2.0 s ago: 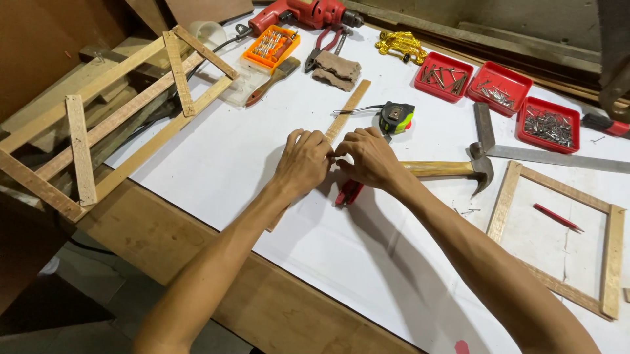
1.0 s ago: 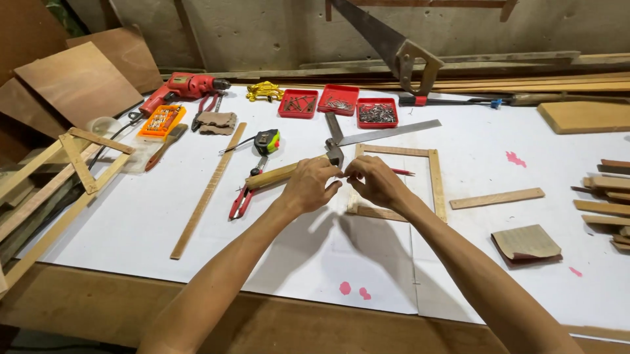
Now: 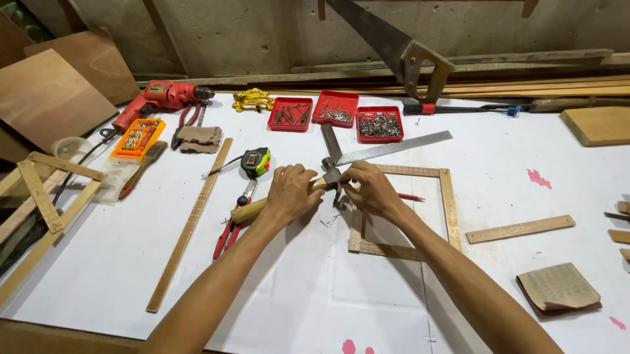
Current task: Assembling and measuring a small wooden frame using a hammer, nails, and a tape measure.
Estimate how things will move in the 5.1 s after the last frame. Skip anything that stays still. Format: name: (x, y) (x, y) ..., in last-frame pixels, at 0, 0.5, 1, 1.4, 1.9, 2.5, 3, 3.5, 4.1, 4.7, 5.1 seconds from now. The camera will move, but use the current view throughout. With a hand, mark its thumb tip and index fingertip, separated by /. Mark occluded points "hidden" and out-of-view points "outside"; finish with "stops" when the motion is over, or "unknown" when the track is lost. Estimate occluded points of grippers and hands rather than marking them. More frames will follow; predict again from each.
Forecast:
claw hammer with wooden handle: (290, 195) (288, 194) (290, 229) (289, 243) (288, 242) (297, 243) (300, 242) (294, 248) (298, 250) (299, 257) (294, 254)
left hand: (322, 195)/(316, 177) (320, 191)/(314, 182) (328, 218)/(316, 218) (331, 229)/(317, 230) (329, 229)/(316, 231) (333, 236)/(333, 226) (338, 232)/(332, 226) (335, 242)/(334, 229) (337, 242)/(338, 234) (336, 249)/(341, 243) (332, 246)/(332, 239)
right hand: (345, 187)/(342, 182) (347, 182)/(343, 178) (366, 222)/(363, 217) (363, 233)/(361, 231) (360, 235)/(359, 233) (360, 238)/(361, 235) (360, 238)/(361, 235) (356, 245)/(362, 226) (356, 249)/(361, 239) (359, 250)/(361, 241) (362, 249)/(357, 238)

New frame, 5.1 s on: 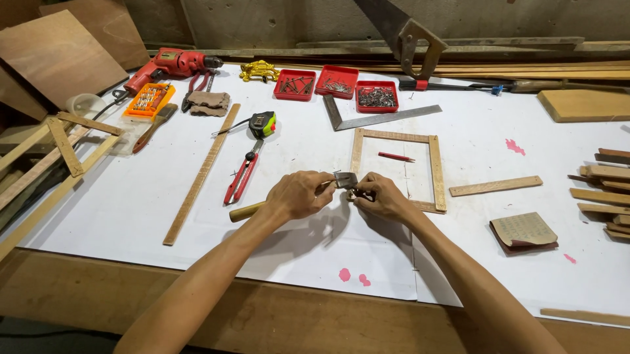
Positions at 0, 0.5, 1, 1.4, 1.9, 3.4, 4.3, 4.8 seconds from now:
claw hammer with wooden handle: (297, 196) (285, 197) (280, 201) stops
left hand: (331, 190)/(330, 186) (315, 203)/(314, 192) (347, 202)/(346, 187) (353, 203)/(340, 199) (340, 207)/(340, 191) (370, 157)/(364, 158) (442, 221)/(435, 206) (436, 216)/(431, 207)
right hand: (356, 202)/(352, 193) (356, 200)/(354, 185) (356, 199)/(350, 184) (356, 203)/(352, 187) (348, 196)/(348, 184) (380, 160)/(381, 156) (460, 197)/(459, 198) (457, 197)/(457, 197)

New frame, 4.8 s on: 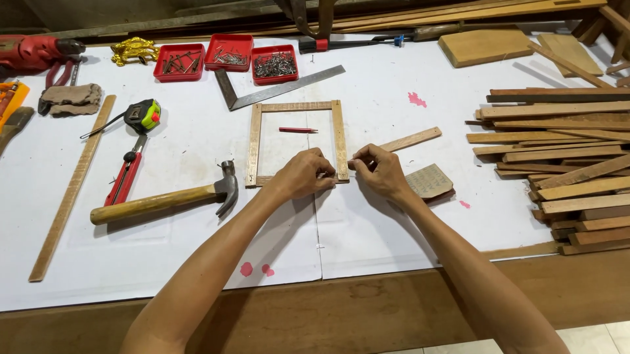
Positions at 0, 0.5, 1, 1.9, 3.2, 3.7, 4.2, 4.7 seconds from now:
claw hammer with wooden handle: (171, 200) (171, 200) (171, 200) (171, 200) (176, 203) (175, 199) (185, 182) (271, 170)
left hand: (335, 185)/(332, 176) (335, 183)/(341, 173) (334, 184)/(339, 176) (334, 183)/(336, 178) (212, 186)/(211, 164) (184, 209)/(183, 189) (198, 194)/(195, 179) (296, 175)/(297, 165)
right hand: (354, 161)/(355, 161) (355, 161)/(356, 161) (354, 164)/(355, 164) (343, 175)/(344, 174) (239, 193)/(219, 160) (215, 221)/(201, 186) (224, 214)/(221, 174) (341, 156)/(336, 150)

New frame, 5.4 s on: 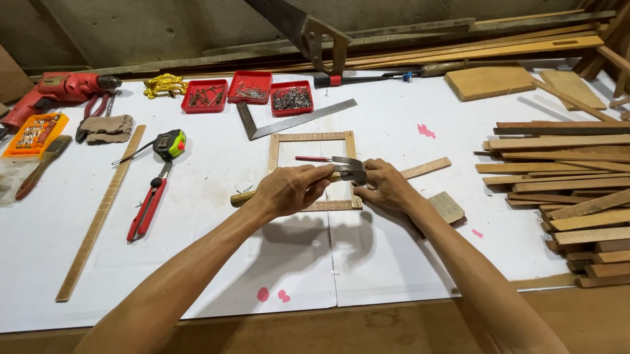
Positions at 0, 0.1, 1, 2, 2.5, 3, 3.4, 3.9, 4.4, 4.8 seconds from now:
claw hammer with wooden handle: (303, 184) (301, 186) (303, 182) (298, 196) (224, 199) (180, 193) (180, 194) (186, 193) stops
left hand: (327, 182)/(332, 169) (328, 187)/(336, 176) (328, 178)/(333, 164) (334, 199)/(330, 189) (252, 196)/(246, 184) (206, 184)/(197, 177) (204, 185)/(201, 169) (249, 184)/(244, 166) (316, 209)/(309, 207) (316, 208)/(310, 204)
right hand: (355, 192)/(355, 184) (357, 188)/(354, 183) (354, 187)/(355, 180) (365, 181)/(358, 178) (284, 194)/(262, 160) (231, 200)/(227, 158) (222, 201)/(227, 161) (271, 193)/(263, 164) (346, 212)/(347, 202) (347, 212)/(351, 205)

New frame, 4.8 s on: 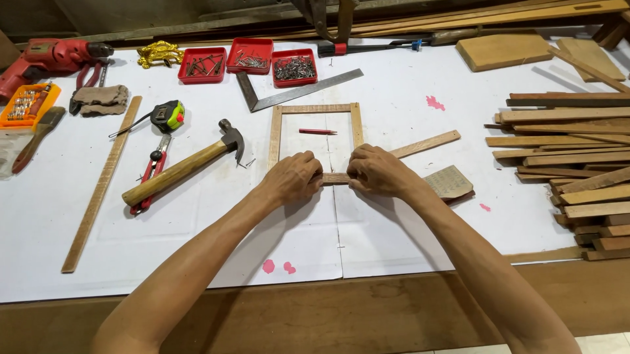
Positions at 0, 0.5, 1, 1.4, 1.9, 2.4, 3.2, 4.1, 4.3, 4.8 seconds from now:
left hand: (320, 181)/(314, 176) (352, 188)/(343, 173) (361, 184)/(347, 179) (360, 182)/(349, 175) (361, 180)/(351, 172) (356, 181)/(349, 172) (357, 180)/(352, 169) (355, 182)/(348, 173) (358, 181)/(350, 173) (357, 173)/(353, 171)
right hand: (351, 186)/(356, 179) (364, 178)/(365, 176) (360, 173)/(365, 177) (362, 173)/(363, 176) (366, 178)/(358, 159) (368, 182)/(364, 166) (366, 182)/(361, 167) (371, 178)/(363, 164) (376, 169)/(373, 164) (368, 165)/(365, 174)

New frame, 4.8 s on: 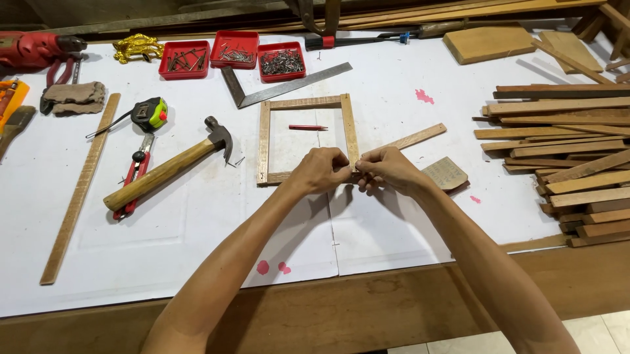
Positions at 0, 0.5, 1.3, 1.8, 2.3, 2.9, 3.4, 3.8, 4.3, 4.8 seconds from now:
short flat wooden strip: (406, 142) (406, 142) (406, 142) (406, 142) (406, 142) (406, 142) (406, 142) (410, 160) (396, 162) (396, 162)
left hand: (348, 171)/(343, 169) (349, 168)/(346, 170) (351, 169)/(345, 172) (347, 166)/(340, 176) (361, 165)/(345, 170) (353, 162)/(345, 166) (352, 180)/(353, 169) (347, 178)/(350, 166) (343, 176)/(347, 166) (338, 177)/(341, 157)
right hand: (358, 162)/(356, 171) (357, 159)/(357, 169) (356, 163)/(357, 172) (362, 159)/(363, 169) (357, 159)/(357, 168) (360, 160)/(357, 166) (366, 167)/(363, 161) (371, 173)/(368, 167) (366, 178)/(365, 171) (365, 170)/(364, 161)

